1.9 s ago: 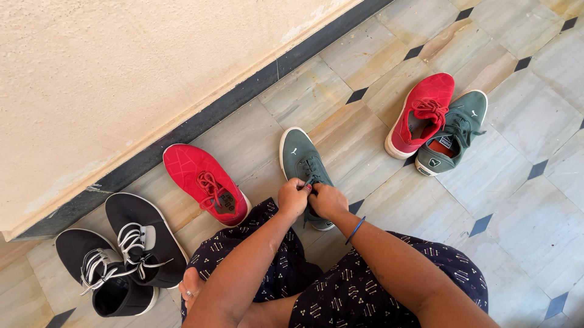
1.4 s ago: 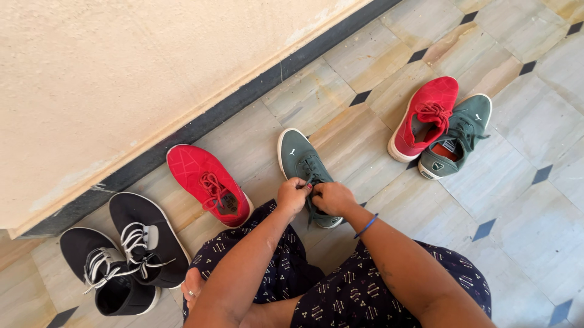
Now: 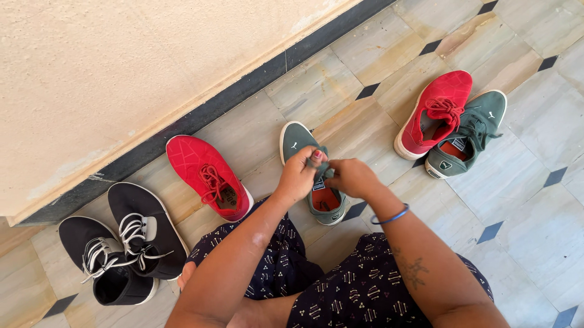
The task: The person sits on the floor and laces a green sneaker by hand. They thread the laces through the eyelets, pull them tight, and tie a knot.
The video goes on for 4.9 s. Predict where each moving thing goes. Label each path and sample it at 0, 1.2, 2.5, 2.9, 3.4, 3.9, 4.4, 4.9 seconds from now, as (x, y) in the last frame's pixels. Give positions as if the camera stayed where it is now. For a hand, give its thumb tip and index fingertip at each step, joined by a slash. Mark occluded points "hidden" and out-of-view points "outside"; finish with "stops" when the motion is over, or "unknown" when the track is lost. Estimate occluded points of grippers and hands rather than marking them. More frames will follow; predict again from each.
green sneaker: (312, 173) (316, 172) (321, 175) (325, 177) (323, 175) (319, 176) (316, 179) (321, 177)
green shoelace: (321, 168) (318, 177) (315, 176) (322, 183) (332, 179) (308, 170) (313, 170) (315, 172)
left hand: (319, 153)/(322, 161) (294, 180)/(301, 154) (290, 155)/(294, 159) (251, 132)/(258, 135) (303, 188)/(299, 183) (301, 148)/(300, 135) (293, 196)/(303, 174) (284, 186)/(286, 179)
right hand: (328, 183)/(332, 172) (327, 205)/(335, 193) (346, 158)/(339, 130) (373, 139)/(376, 124) (396, 132)/(412, 114) (317, 189)/(317, 177) (320, 180)/(323, 178) (321, 172)/(320, 168)

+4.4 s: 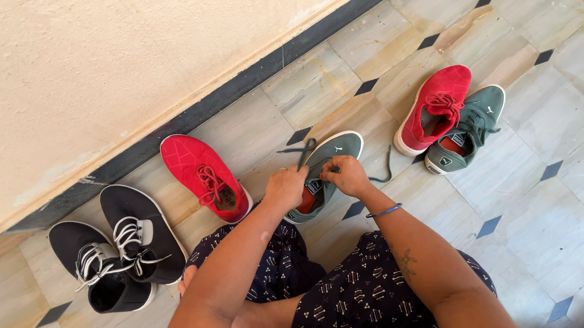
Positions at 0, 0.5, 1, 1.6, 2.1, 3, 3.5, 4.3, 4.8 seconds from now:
green sneaker: (319, 176) (325, 174) (323, 147) (329, 157) (321, 158) (332, 168) (325, 168) (320, 168) (318, 169)
green shoelace: (316, 166) (317, 168) (327, 151) (334, 157) (341, 144) (348, 166) (325, 174) (317, 175) (315, 175)
left hand: (295, 193)/(305, 171) (286, 182)/(288, 176) (288, 172)/(289, 169) (292, 177)/(292, 177) (287, 175)/(287, 176) (310, 186)/(303, 183) (317, 199)/(312, 183) (315, 192)/(313, 189) (316, 203)/(314, 192)
right hand: (322, 177)/(326, 174) (324, 168)/(323, 164) (355, 135)/(358, 122) (364, 131)/(384, 111) (353, 137)/(374, 98) (366, 146)/(375, 137) (327, 183)/(328, 179) (322, 188)/(329, 184) (320, 183)/(327, 182)

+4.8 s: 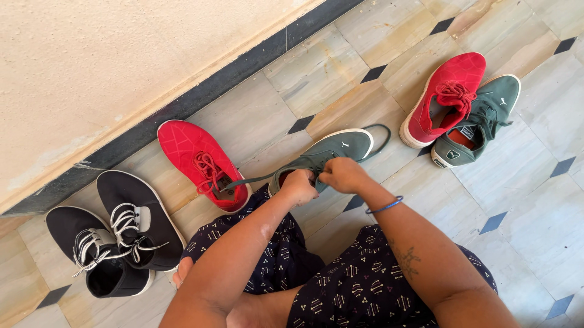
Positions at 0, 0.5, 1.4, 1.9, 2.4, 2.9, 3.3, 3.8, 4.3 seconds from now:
green sneaker: (320, 163) (320, 163) (334, 166) (321, 156) (319, 155) (320, 155) (318, 161) stops
green shoelace: (318, 169) (318, 171) (348, 155) (373, 134) (316, 175) (319, 188) (317, 186) (314, 187) (313, 182)
left hand: (317, 196)/(315, 186) (316, 197)/(311, 191) (308, 190)/(309, 183) (312, 184)/(308, 168) (307, 156)/(312, 161) (310, 152)/(312, 165) (314, 172)/(313, 170) (311, 169)/(309, 175) (307, 155)/(310, 170)
right hand: (322, 176)/(330, 176) (328, 185)/(325, 180) (365, 146)/(367, 145) (436, 99)/(439, 102) (335, 167)/(335, 154) (306, 189)/(305, 185) (327, 163)/(325, 159) (323, 172)/(323, 169) (327, 152)/(322, 152)

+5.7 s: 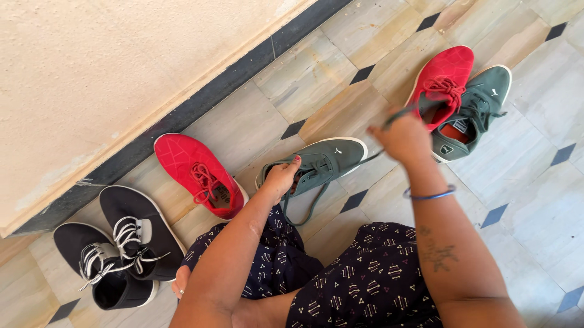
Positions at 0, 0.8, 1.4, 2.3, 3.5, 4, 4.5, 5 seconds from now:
green sneaker: (312, 167) (315, 179) stops
green shoelace: (338, 169) (317, 182) (331, 162) (328, 160) (294, 183) (295, 185) (293, 182) (281, 187)
left hand: (299, 156)/(299, 176) (305, 160)/(302, 181) (308, 164)/(300, 182) (309, 163)/(305, 183) (305, 155)/(305, 183) (300, 153)/(307, 182) (271, 124)/(280, 150) (175, 110)/(178, 112)
right hand: (370, 129)/(388, 115) (321, 181)/(322, 179) (347, 141)/(341, 130) (332, 175)/(323, 160) (327, 153)/(323, 148) (313, 188)/(300, 179) (325, 180)/(332, 174) (326, 187)/(335, 181)

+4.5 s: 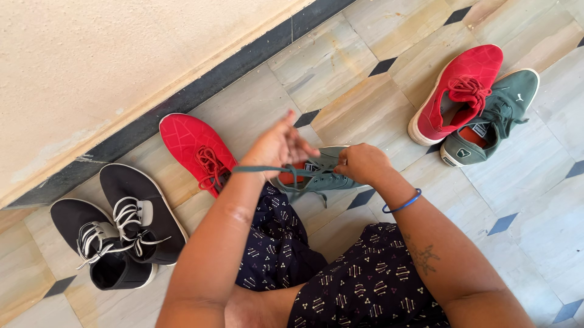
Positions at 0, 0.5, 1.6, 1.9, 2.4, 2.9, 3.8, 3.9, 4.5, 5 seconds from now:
green sneaker: (325, 170) (325, 170) (317, 161) stops
green shoelace: (300, 172) (287, 176) (291, 146) (285, 144) (272, 138) (272, 138) (296, 138) (296, 137) (302, 140) (303, 138)
left hand: (286, 111)/(292, 139) (189, 88)/(192, 90) (263, 106)/(251, 98) (293, 127)/(285, 120) (303, 174)/(309, 162) (307, 161)/(311, 160) (306, 170)/(298, 157) (306, 170)/(298, 156) (310, 174)/(302, 162) (304, 158)/(306, 143)
right hand: (335, 172)/(342, 167) (335, 179)/(344, 174) (328, 165)/(330, 164) (326, 167)/(327, 162) (329, 166)/(330, 164) (327, 165)/(326, 164) (331, 170)/(332, 172) (336, 170)/(336, 171) (345, 170)/(337, 167) (324, 170)/(333, 165)

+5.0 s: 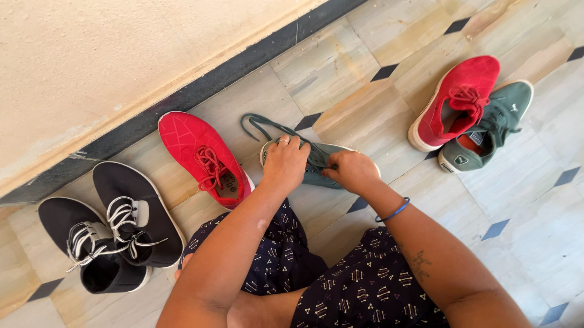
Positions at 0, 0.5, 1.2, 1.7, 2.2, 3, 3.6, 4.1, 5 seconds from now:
green sneaker: (318, 165) (315, 170) (313, 179) (316, 179) (314, 186) (318, 192) (334, 188) (327, 169) (330, 167)
green shoelace: (301, 142) (312, 158) (316, 169) (312, 169) (319, 181) (312, 192) (345, 188) (343, 175) (369, 172)
left hand: (304, 162)/(306, 147) (299, 155)/(300, 153) (310, 164)/(304, 162) (304, 125)/(307, 123) (311, 163)/(310, 158) (247, 114)/(209, 88) (320, 193)/(320, 182) (321, 184)/(307, 161) (319, 185)/(305, 160)
right hand: (323, 175)/(331, 170) (345, 200)/(348, 195) (317, 189)/(329, 188) (324, 185)/(330, 181) (340, 185)/(339, 191) (371, 178)/(368, 183) (379, 170)/(371, 173) (371, 181)/(365, 166) (458, 162)/(476, 134)

